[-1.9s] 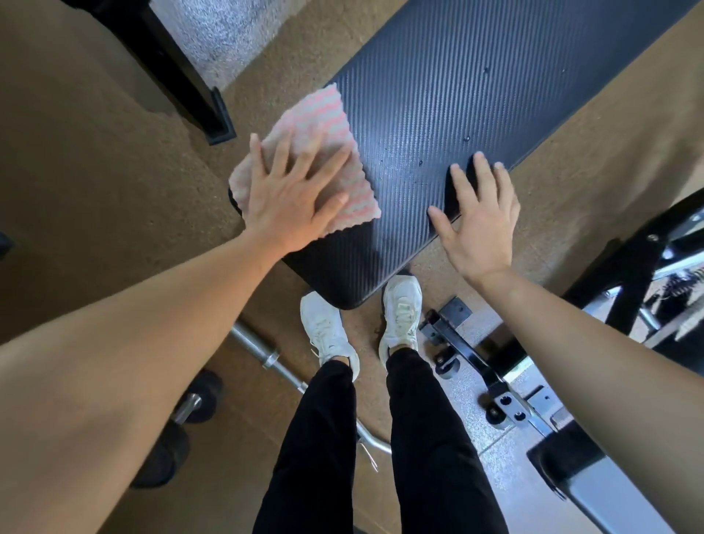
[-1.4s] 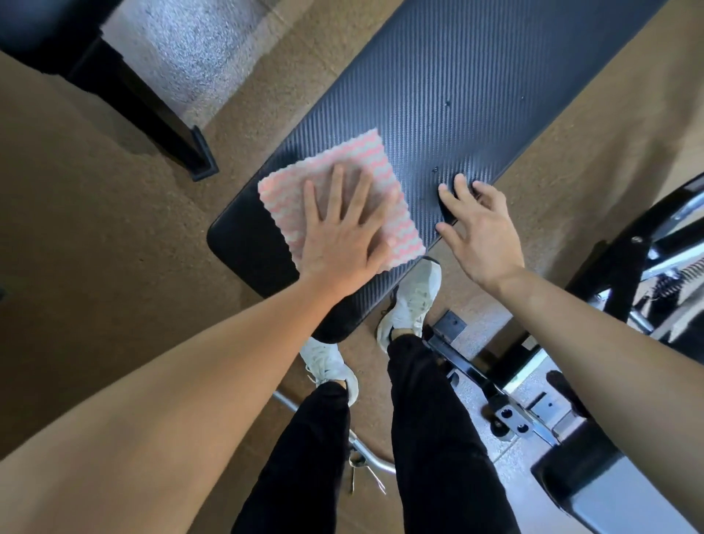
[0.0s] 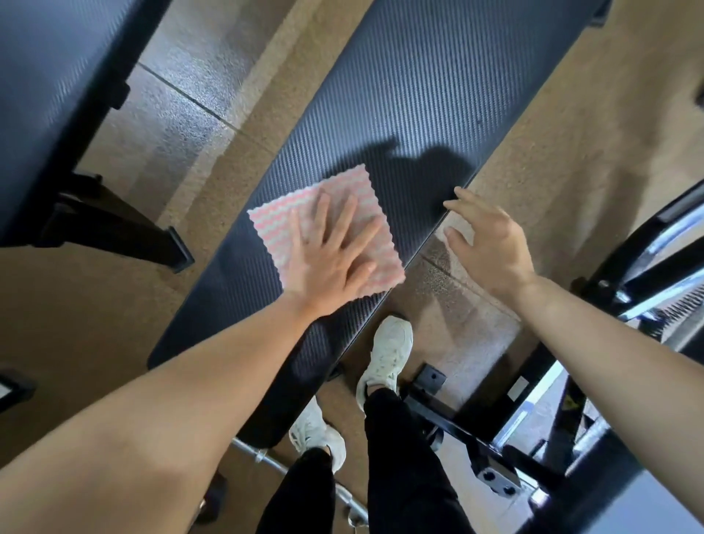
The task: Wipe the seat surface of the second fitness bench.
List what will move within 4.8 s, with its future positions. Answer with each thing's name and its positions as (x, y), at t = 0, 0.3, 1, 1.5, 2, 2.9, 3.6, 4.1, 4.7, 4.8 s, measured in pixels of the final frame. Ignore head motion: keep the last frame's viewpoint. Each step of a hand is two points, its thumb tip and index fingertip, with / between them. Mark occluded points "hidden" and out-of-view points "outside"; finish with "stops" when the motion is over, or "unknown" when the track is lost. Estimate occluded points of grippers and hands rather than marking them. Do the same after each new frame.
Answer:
pink and white striped cloth: (327, 239) (309, 181) (363, 187) (381, 155) (391, 92) (459, 45) outside outside outside outside
left hand: (372, 263)/(373, 219) (332, 165)/(314, 121) (408, 212)/(405, 162) (431, 181)/(423, 127) (442, 113)/(437, 64) (511, 66)/(509, 16) (590, 4)/outside outside outside outside
right hand: (450, 227)/(449, 199) (467, 175)/(498, 127) (460, 178)/(486, 129) (461, 177)/(484, 132) (501, 169)/(494, 136) outside outside outside outside outside

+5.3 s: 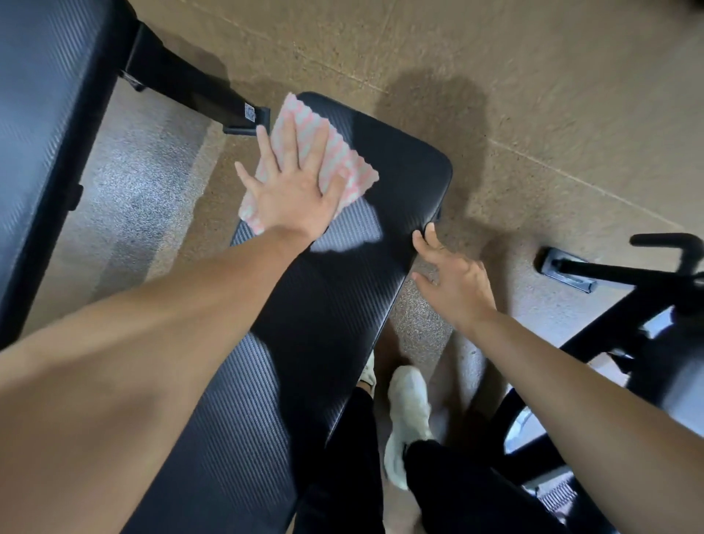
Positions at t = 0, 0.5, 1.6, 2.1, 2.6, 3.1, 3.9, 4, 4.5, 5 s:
pink and white striped cloth: (306, 167) (382, 183) (367, 139) (359, 137) (296, 102) (280, 132) (232, 217) (228, 225) (208, 276) (193, 335)
left hand: (337, 167)/(315, 123) (439, 209)/(438, 160) (360, 163)/(337, 131) (358, 213)/(307, 185) (341, 238)/(300, 211) (328, 271)/(281, 252) (312, 302)/(267, 289) (317, 305)/(272, 294) (306, 316)/(262, 312) (263, 418)/(229, 418)
right hand: (413, 274)/(414, 231) (436, 255)/(426, 243) (377, 136)/(366, 95) (367, 135)/(344, 104) (291, 90)/(289, 106) (281, 122)/(292, 117) (232, 225)/(245, 222) (234, 232)/(246, 229) (207, 286)/(223, 277) (193, 347)/(197, 346)

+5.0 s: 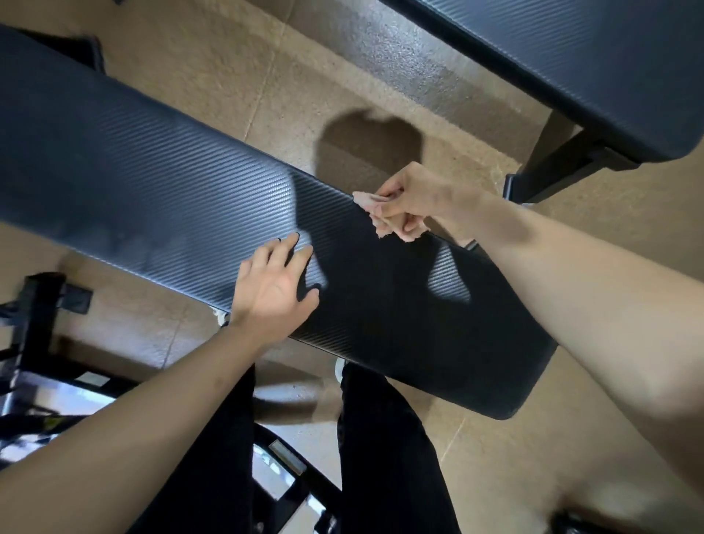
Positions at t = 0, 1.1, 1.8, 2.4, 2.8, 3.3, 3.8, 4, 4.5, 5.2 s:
pink and white striped cloth: (385, 215) (112, 85) (0, 28) outside outside outside outside outside outside outside
left hand: (317, 292)/(306, 249) (54, 190)/(7, 145) (52, 193)/outside outside outside outside outside outside outside outside
right hand: (373, 214)/(373, 216) (101, 88)/(117, 96) outside/(4, 47) outside outside outside outside outside outside (6, 180)/outside

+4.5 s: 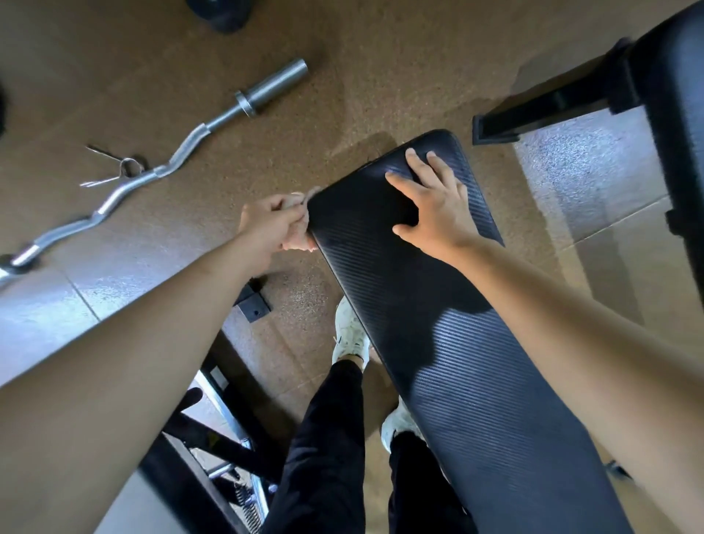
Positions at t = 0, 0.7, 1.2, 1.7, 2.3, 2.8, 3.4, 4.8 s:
pink and white striped cloth: (299, 218) (334, 286) (370, 345) (402, 402) (430, 453) (474, 528) outside outside
left hand: (304, 208)/(303, 200) (325, 265)/(339, 279) (349, 314)/(362, 343) (386, 380)/(408, 399) (424, 440)/(432, 447) (472, 521)/(473, 521) outside outside
right hand: (398, 228)/(393, 174) (428, 356)/(430, 309) (455, 391)/(471, 340) (495, 429)/(508, 391) (507, 509)/(528, 473) outside outside outside

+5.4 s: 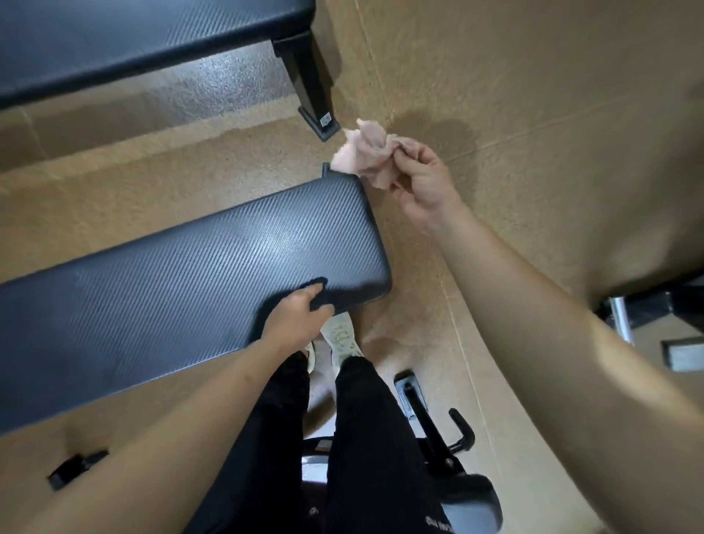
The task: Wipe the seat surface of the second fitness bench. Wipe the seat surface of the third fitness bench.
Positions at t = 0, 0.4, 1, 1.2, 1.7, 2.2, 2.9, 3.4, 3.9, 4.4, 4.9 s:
pink and white striped cloth: (367, 153) (441, 214) outside outside outside outside outside outside outside outside outside
left hand: (330, 303)/(320, 281) (423, 223)/(400, 190) outside outside outside unknown
right hand: (392, 158)/(394, 148) (464, 190)/(459, 206) outside outside outside outside outside outside outside outside outside

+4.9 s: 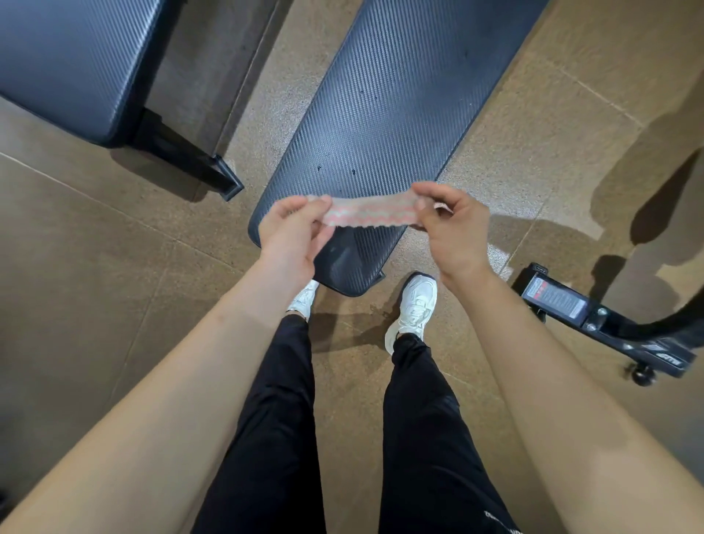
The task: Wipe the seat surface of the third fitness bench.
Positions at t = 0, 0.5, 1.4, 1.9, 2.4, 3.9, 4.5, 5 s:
pink and white striped cloth: (371, 210) (338, 226) (320, 212) (353, 188) (364, 139) (423, 79) (434, 2) (483, 23)
left hand: (329, 204)/(312, 201) (294, 263)/(280, 253) (355, 224)/(346, 186) (398, 190)/(380, 156) (403, 146)/(390, 103) (465, 75)/(448, 41) outside (525, 39)/outside
right hand: (419, 205)/(413, 187) (374, 271)/(373, 250) (423, 176)/(443, 130) (430, 173)/(440, 133) (482, 98)/(501, 52) (502, 78)/(506, 36) outside outside

